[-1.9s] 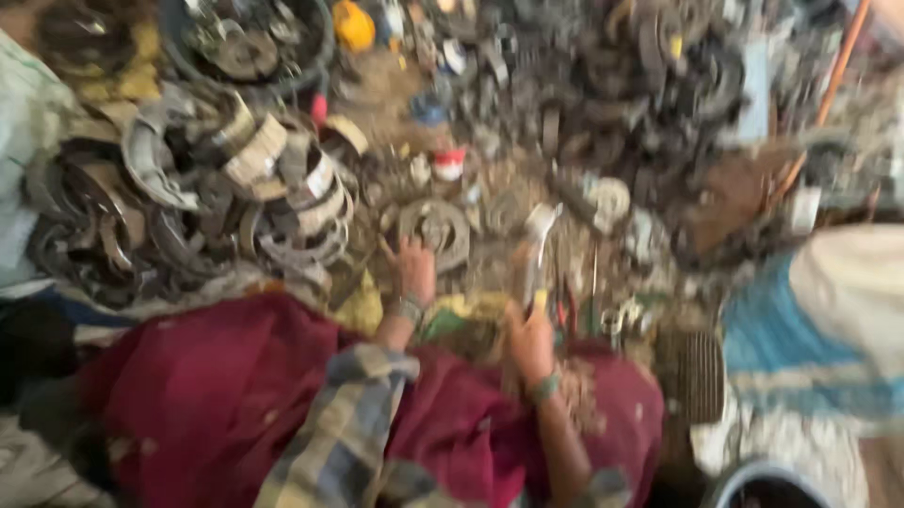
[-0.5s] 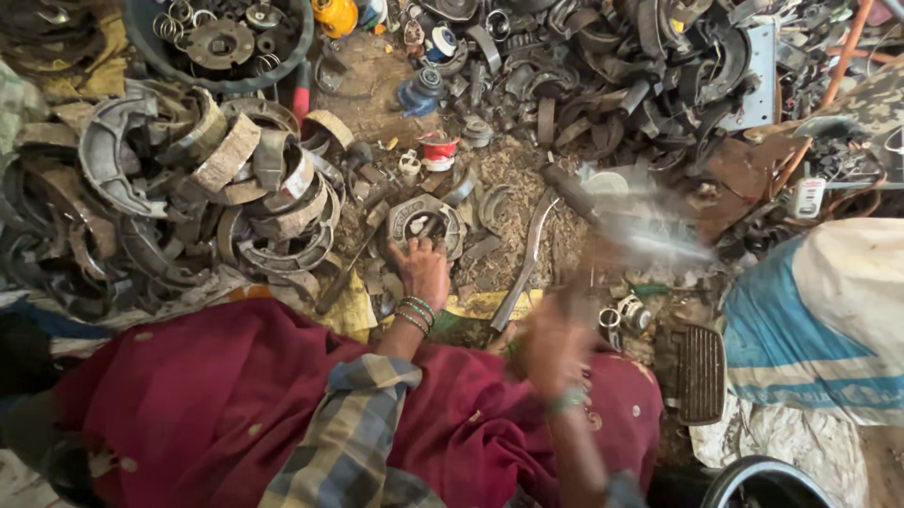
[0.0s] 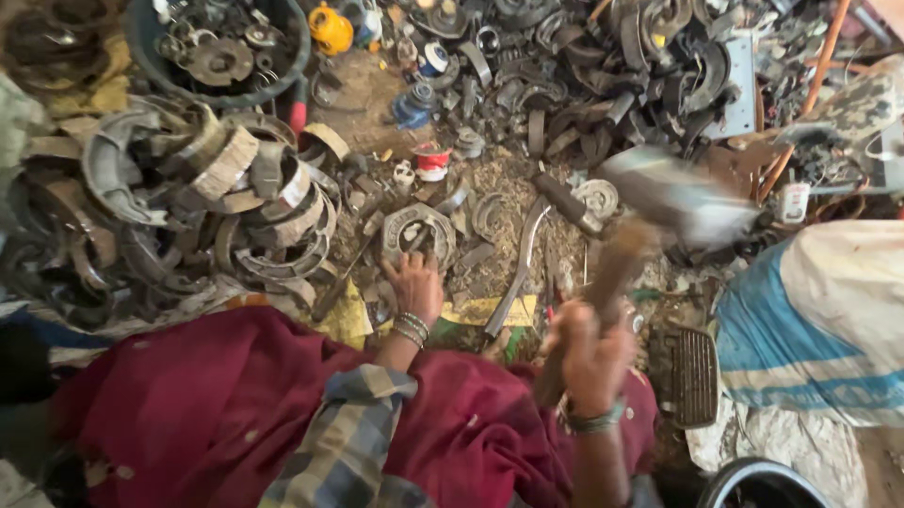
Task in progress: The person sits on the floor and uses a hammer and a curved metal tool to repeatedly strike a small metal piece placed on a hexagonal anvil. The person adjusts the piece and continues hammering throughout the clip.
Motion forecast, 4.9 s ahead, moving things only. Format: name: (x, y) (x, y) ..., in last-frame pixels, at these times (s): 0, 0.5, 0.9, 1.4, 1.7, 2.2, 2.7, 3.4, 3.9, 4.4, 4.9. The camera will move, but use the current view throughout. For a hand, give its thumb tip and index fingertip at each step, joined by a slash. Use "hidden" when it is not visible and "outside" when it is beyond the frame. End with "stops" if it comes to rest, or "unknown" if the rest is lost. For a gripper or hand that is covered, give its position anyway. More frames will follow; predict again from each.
wooden-handled hammer: (624, 257) (482, 289) (554, 279) (473, 298) (528, 291) (662, 282) (530, 284) (507, 298) (672, 296) (509, 285) (507, 282)
small curved brake shoe: (421, 240) (418, 240) (423, 240) (426, 236) (436, 229) (423, 238) stops
left hand: (436, 277)/(430, 253) (431, 266)/(428, 248) (420, 271)/(422, 261) (433, 269)/(429, 264) (436, 265)/(430, 257) (430, 276)/(430, 270) stops
right hand: (579, 297)/(576, 290) (473, 321)/(487, 321) (535, 325)/(540, 321) (475, 333)/(484, 333) (515, 333)/(520, 335) (571, 315)/(580, 306) (513, 327)/(520, 329) (493, 327)/(496, 334) (586, 315)/(586, 308) (496, 329)/(501, 322) (482, 314)/(488, 310)

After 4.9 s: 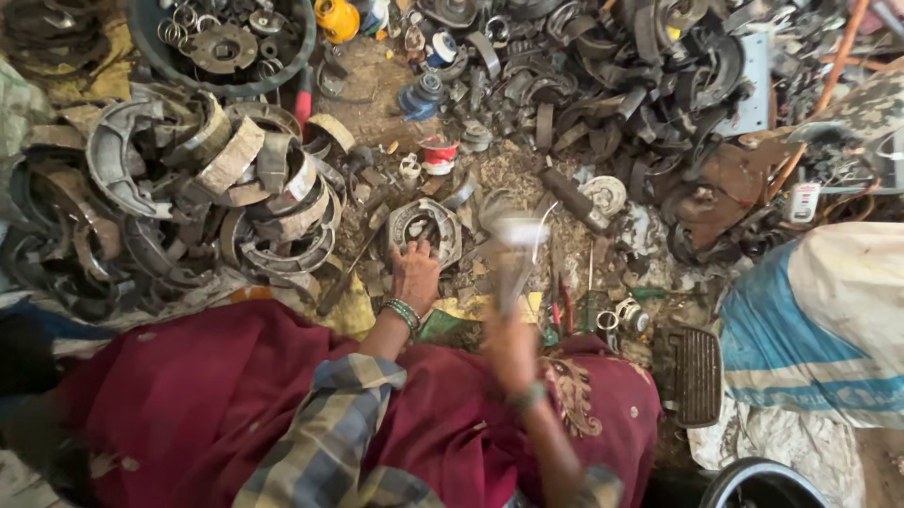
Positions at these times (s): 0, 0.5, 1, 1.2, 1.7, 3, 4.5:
wooden-handled hammer: (511, 279) (600, 262) (484, 296) (503, 293) (499, 298) (505, 305) (497, 282)
left hand: (431, 270)/(431, 263) (429, 264)/(431, 254) (426, 266)/(427, 263) (420, 264)/(425, 245) (439, 255)/(417, 233) (445, 254)/(435, 236) (421, 269)/(422, 264)
right hand: (486, 310)/(492, 307) (556, 301)/(562, 294) (475, 324)/(489, 320) (493, 325)/(505, 319) (494, 321)/(491, 330) (503, 311)/(496, 323) (480, 301)/(487, 294)

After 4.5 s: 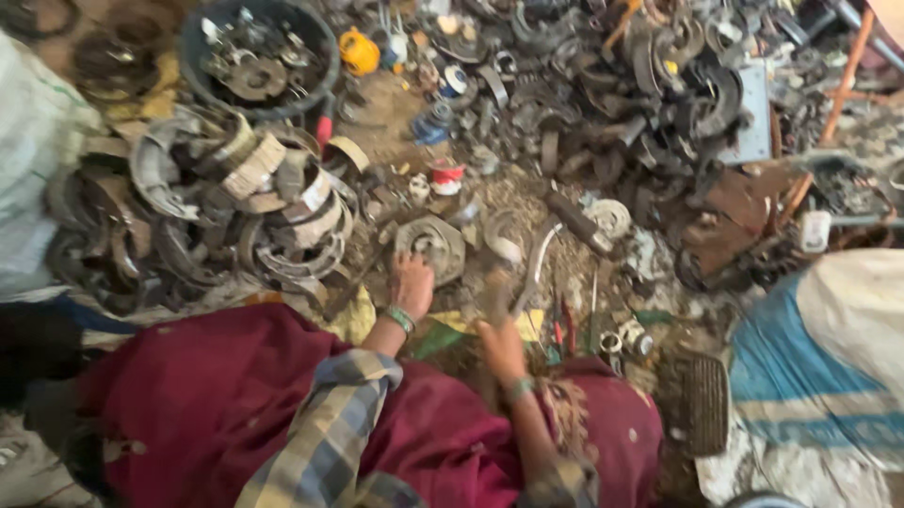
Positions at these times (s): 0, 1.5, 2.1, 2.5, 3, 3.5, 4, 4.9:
wooden-handled hammer: (497, 294) (505, 301) (573, 328) stops
curved metal blade tool: (531, 278) (531, 278) (531, 278) (531, 278) (532, 280) (545, 271) (477, 283) (531, 240)
left hand: (425, 280)/(427, 276) (427, 283)/(433, 273) (417, 276)/(421, 268) (408, 265)/(404, 252) (415, 269)/(407, 247) (420, 266)/(417, 245) (409, 258)/(407, 258) (397, 281)/(399, 259)
right hand: (479, 312)/(488, 306) (493, 331)/(498, 328) (556, 320)/(559, 322) (499, 322)/(521, 303) (509, 315)/(524, 300) (515, 316)/(517, 314) (468, 341)/(474, 342) (502, 339)/(500, 338)

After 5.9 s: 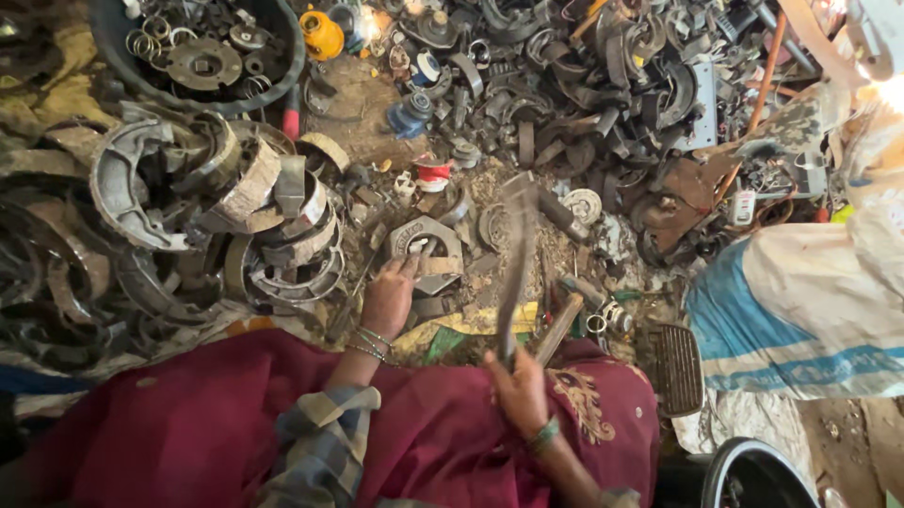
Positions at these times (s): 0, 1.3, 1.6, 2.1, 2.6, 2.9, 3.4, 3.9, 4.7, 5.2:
curved metal blade tool: (516, 271) (497, 289) (778, 322) (567, 238) (500, 294) (754, 305) (552, 245) (502, 292) (546, 248) (491, 282)
left hand: (416, 278)/(416, 250) (424, 277)/(426, 250) (424, 277)/(420, 255) (427, 277)/(422, 261) (427, 281)/(422, 257) (423, 281)/(421, 259) (425, 280)/(425, 258) (430, 277)/(431, 251) (425, 282)/(430, 258) (433, 284)/(429, 262)
right hand: (489, 353)/(493, 354) (489, 339)/(493, 338) (631, 301)/(624, 307) (525, 320)/(531, 317) (491, 342)/(510, 321) (601, 307)/(609, 305) (525, 323)/(531, 323) (489, 348)/(503, 332) (526, 336)/(534, 334) (494, 344)/(508, 328)

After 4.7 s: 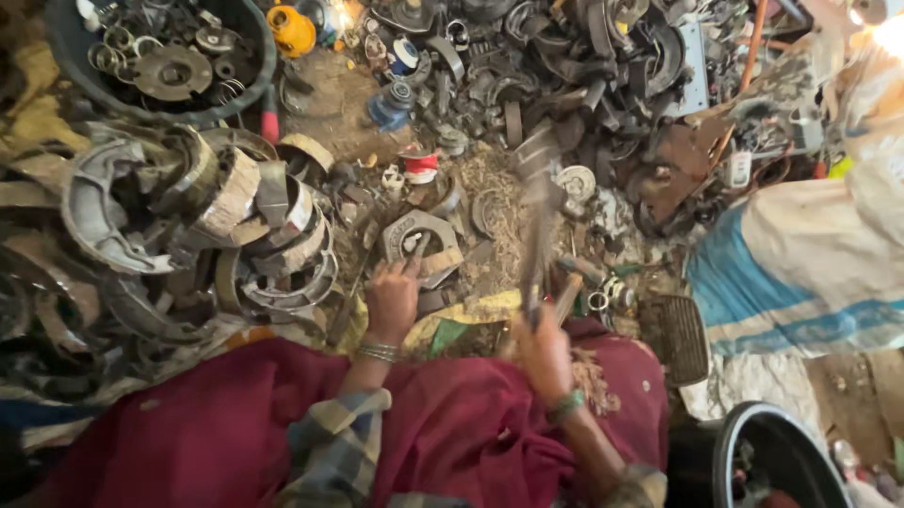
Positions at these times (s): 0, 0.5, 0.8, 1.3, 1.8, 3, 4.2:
curved metal blade tool: (537, 237) (483, 275) (685, 223) (530, 250) (466, 267) (683, 266) (700, 227)
right hand: (522, 328)/(530, 325) (490, 337)/(504, 320) (583, 287)/(581, 287) (512, 323)/(524, 314) (487, 335)/(498, 328) (538, 305)/(546, 303) (563, 305)/(566, 300)

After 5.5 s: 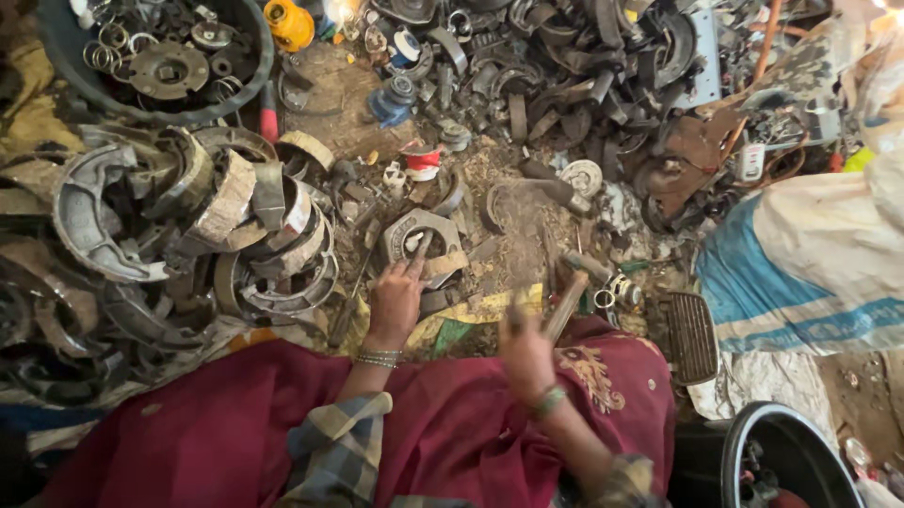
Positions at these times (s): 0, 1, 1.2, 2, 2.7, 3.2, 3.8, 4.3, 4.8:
curved metal blade tool: (520, 257) (492, 268) (503, 282) (610, 229) (630, 283) (603, 242) (607, 264) (549, 243) (540, 241)
left hand: (427, 284)/(421, 251) (426, 285)/(429, 268) (423, 284)/(423, 274) (422, 295)/(415, 273) (421, 299)/(413, 286) (424, 298)/(416, 277) (426, 298)/(417, 280) (427, 296)/(420, 276) (425, 299)/(417, 286)
right hand: (503, 327)/(519, 315) (496, 331)/(506, 318) (499, 345)/(512, 328) (537, 309)/(546, 303) (521, 324)/(527, 312) (528, 316)/(540, 309) (520, 315)/(534, 312) stops

